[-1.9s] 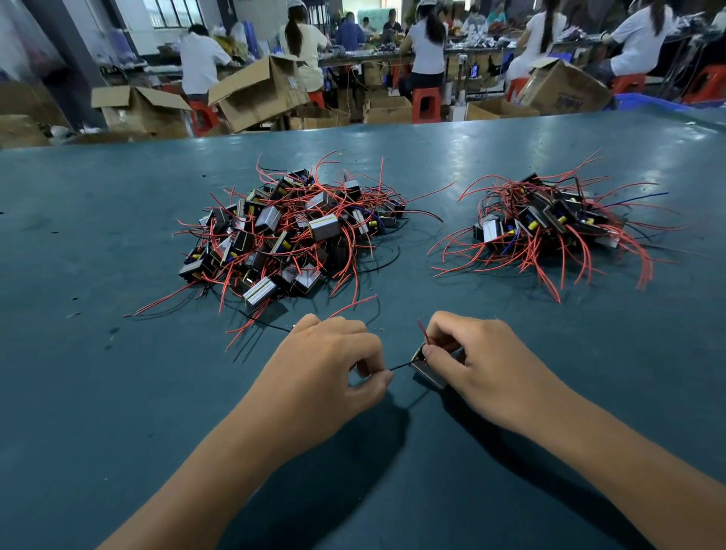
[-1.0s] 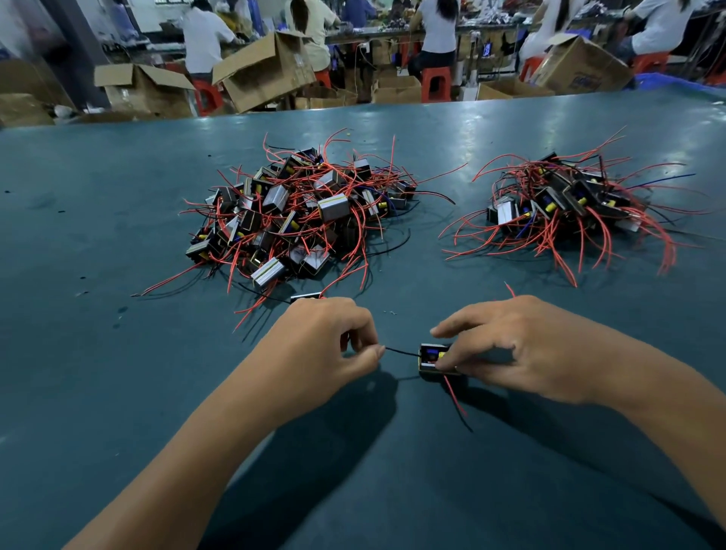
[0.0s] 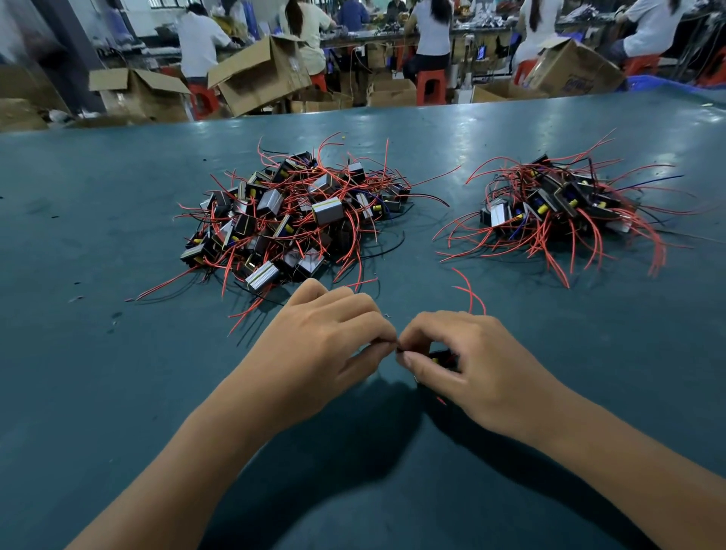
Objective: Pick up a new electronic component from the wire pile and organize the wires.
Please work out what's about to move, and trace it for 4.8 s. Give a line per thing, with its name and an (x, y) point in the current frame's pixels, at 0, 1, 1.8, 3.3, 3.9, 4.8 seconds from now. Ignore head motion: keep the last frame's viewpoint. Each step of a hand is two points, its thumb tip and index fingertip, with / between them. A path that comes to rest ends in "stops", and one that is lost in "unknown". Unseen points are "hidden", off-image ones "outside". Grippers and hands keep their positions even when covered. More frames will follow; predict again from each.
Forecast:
small black and silver module with red and black wires: (442, 362) (445, 359) (444, 363) (445, 356) (450, 342) (443, 356)
left hand: (392, 335)/(386, 341) (390, 339)/(388, 341) (383, 339)/(381, 343) (393, 340)/(381, 351) (375, 338)/(369, 344) (387, 340)/(380, 346)
right hand: (402, 359)/(402, 357) (402, 349)/(407, 358) (402, 350)/(410, 357) (431, 357)/(425, 343) (435, 347)/(427, 337) (404, 351)/(406, 351)

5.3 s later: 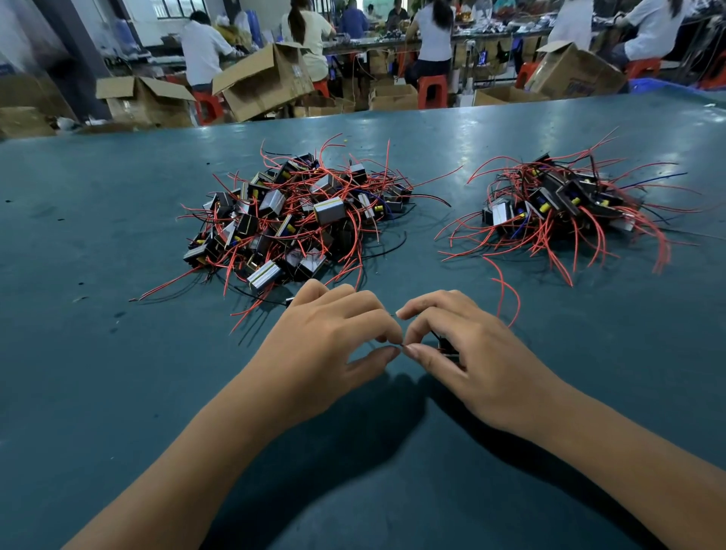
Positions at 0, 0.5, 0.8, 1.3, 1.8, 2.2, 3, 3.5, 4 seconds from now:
small black and silver module with red and black wires: (448, 348) (445, 351) (446, 349) (454, 348) (452, 342) (415, 278) stops
small black and silver module with red and black wires: (290, 302) (290, 302) (290, 302) (290, 302) (300, 308) (300, 335) (310, 321) (311, 318) (304, 323)
small black and silver module with red and black wires: (329, 211) (329, 211) (329, 211) (329, 211) (329, 211) (329, 211) (315, 171) (356, 163) (343, 194)
left hand: (398, 346)/(393, 342) (389, 337)/(382, 342) (391, 332)/(383, 341) (359, 279)/(361, 284) (317, 314)/(302, 288) (315, 339)/(313, 320) (327, 319)/(326, 301) (330, 316)/(323, 298) (304, 250)/(287, 216)
right hand: (407, 346)/(409, 348) (406, 348)/(411, 351) (408, 344)/(413, 345) (409, 346)/(407, 308) (426, 346)/(432, 330) (401, 286)/(418, 271) (320, 178)/(325, 163) (356, 168)/(349, 156) (338, 202)/(336, 191)

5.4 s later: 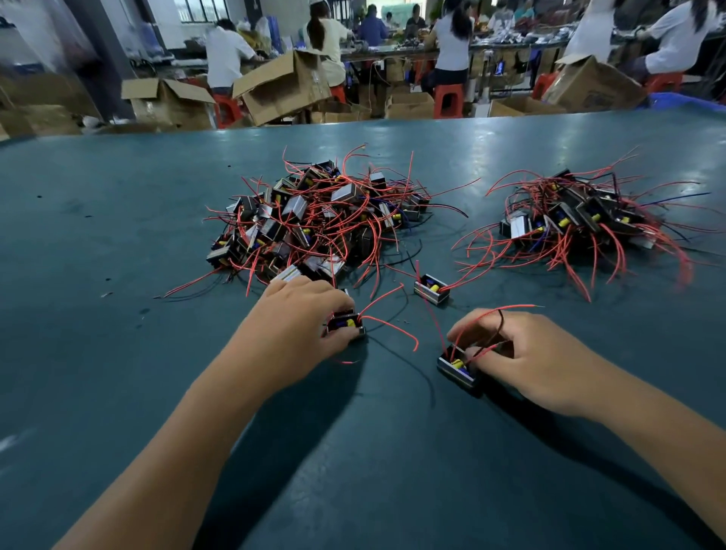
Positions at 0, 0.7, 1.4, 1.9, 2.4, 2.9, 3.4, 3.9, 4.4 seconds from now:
small black and silver module with red and black wires: (345, 325) (345, 372) (350, 369) stops
small black and silver module with red and black wires: (458, 367) (460, 368) (453, 380) (441, 377) (440, 374) (442, 377) (439, 372) (452, 377) (449, 378)
small black and silver module with red and black wires: hidden (337, 317) (320, 309) (304, 303) stops
left hand: (359, 325)/(354, 303) (360, 384)/(352, 354) (381, 307)/(374, 322) (445, 380)/(412, 340) (442, 363)/(428, 363) (428, 355)/(430, 368) (401, 336)/(397, 343) (381, 317)/(376, 332) (369, 319)/(369, 330)
right hand: (466, 352)/(450, 347) (477, 356)/(483, 336) (462, 360)/(481, 365) (448, 386)/(432, 354) (439, 385)/(456, 351) (472, 298)/(463, 266) (438, 384)/(432, 359) (445, 390)/(444, 366) (440, 387)/(436, 366)

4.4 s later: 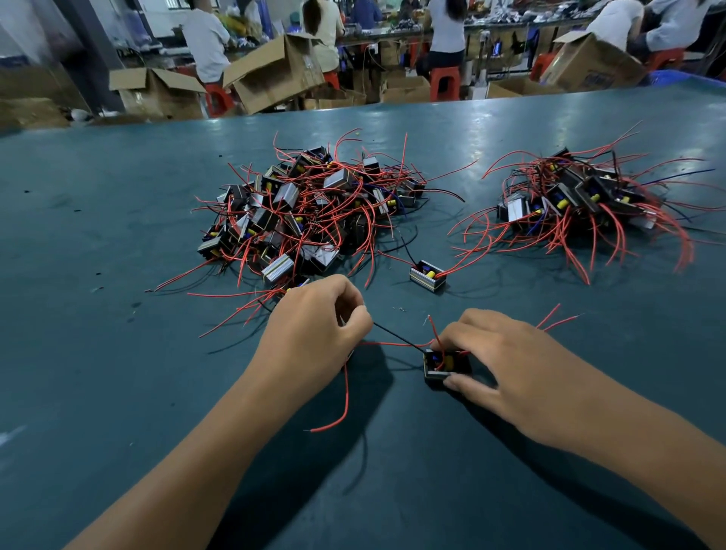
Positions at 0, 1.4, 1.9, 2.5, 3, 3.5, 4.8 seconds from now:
small black and silver module with red and black wires: (340, 359) (340, 359) hidden hidden (335, 351) (320, 336) (350, 344)
small black and silver module with red and black wires: (445, 365) (462, 361) hidden hidden (470, 357) (475, 370) (488, 373)
left hand: (362, 308)/(363, 319) (367, 280)/(362, 288) (434, 327)/(427, 332) (408, 319)/(405, 335) (334, 325)/(339, 329) (351, 345)/(342, 332) (377, 349)/(361, 320)
right hand: (436, 375)/(432, 353) (422, 340)/(436, 351) (426, 352)/(441, 349) (431, 336)/(441, 338) (434, 345)/(446, 345) (430, 375)/(448, 356) (436, 387)/(448, 350)

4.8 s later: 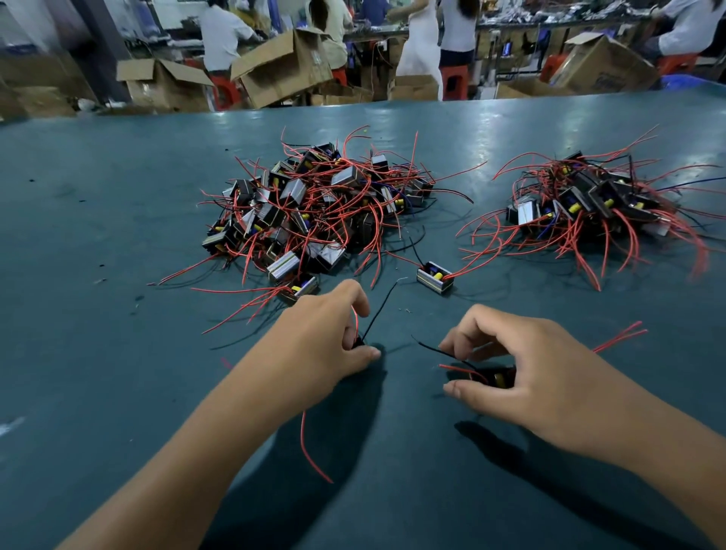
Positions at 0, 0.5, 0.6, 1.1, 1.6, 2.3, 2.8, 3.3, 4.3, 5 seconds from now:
small black and silver module with red and black wires: (356, 344) (342, 364) (342, 363) (343, 362) (343, 362) hidden hidden (362, 362) hidden (389, 352)
left hand: (382, 350)/(367, 319) (361, 322)/(364, 316) (340, 292)/(348, 291) (354, 293)/(357, 302) (363, 324)/(356, 332) (407, 332)/(408, 314) (424, 343)/(403, 344) (410, 374)/(398, 362) (432, 328)/(431, 306) (422, 354)/(419, 357)
right hand: (444, 391)/(457, 354) (496, 369)/(461, 332) (521, 345)/(469, 322) (469, 388)/(484, 365) (479, 361)/(497, 362) (476, 350)/(478, 338) (480, 339)/(488, 338) (478, 341)/(490, 342) (460, 364)/(463, 363) (482, 357)/(488, 360)

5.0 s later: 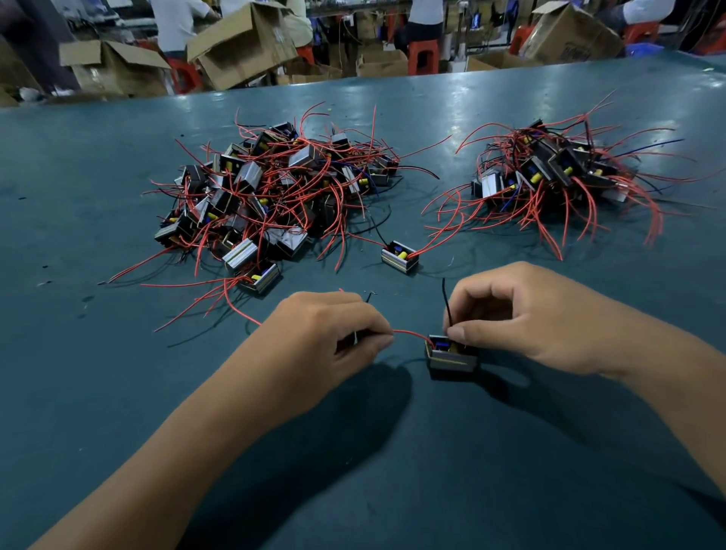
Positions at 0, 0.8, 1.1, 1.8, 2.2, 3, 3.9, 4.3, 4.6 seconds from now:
small black and silver module with red and black wires: (349, 340) (349, 340) (342, 349) (327, 369) (335, 370) (340, 373) (336, 381) (322, 374) (322, 377)
small black and silver module with red and black wires: (451, 355) (458, 353) (450, 351) (443, 330) hidden hidden (439, 331) stops
left hand: (384, 335)/(382, 339) (390, 329)/(397, 314) (357, 308)/(368, 292) (377, 320)/(372, 326) (384, 318)/(379, 329) (388, 317)/(382, 328) (382, 309)/(368, 335) (371, 317)/(381, 305) (379, 313)/(381, 312)
right hand: (445, 334)/(451, 337) (415, 367)/(406, 361) (394, 348)/(387, 349) (404, 315)/(400, 320) (395, 315)/(391, 321) (396, 312)/(393, 310) (388, 328)/(390, 332) (390, 328)/(396, 335) (390, 335)/(393, 339)

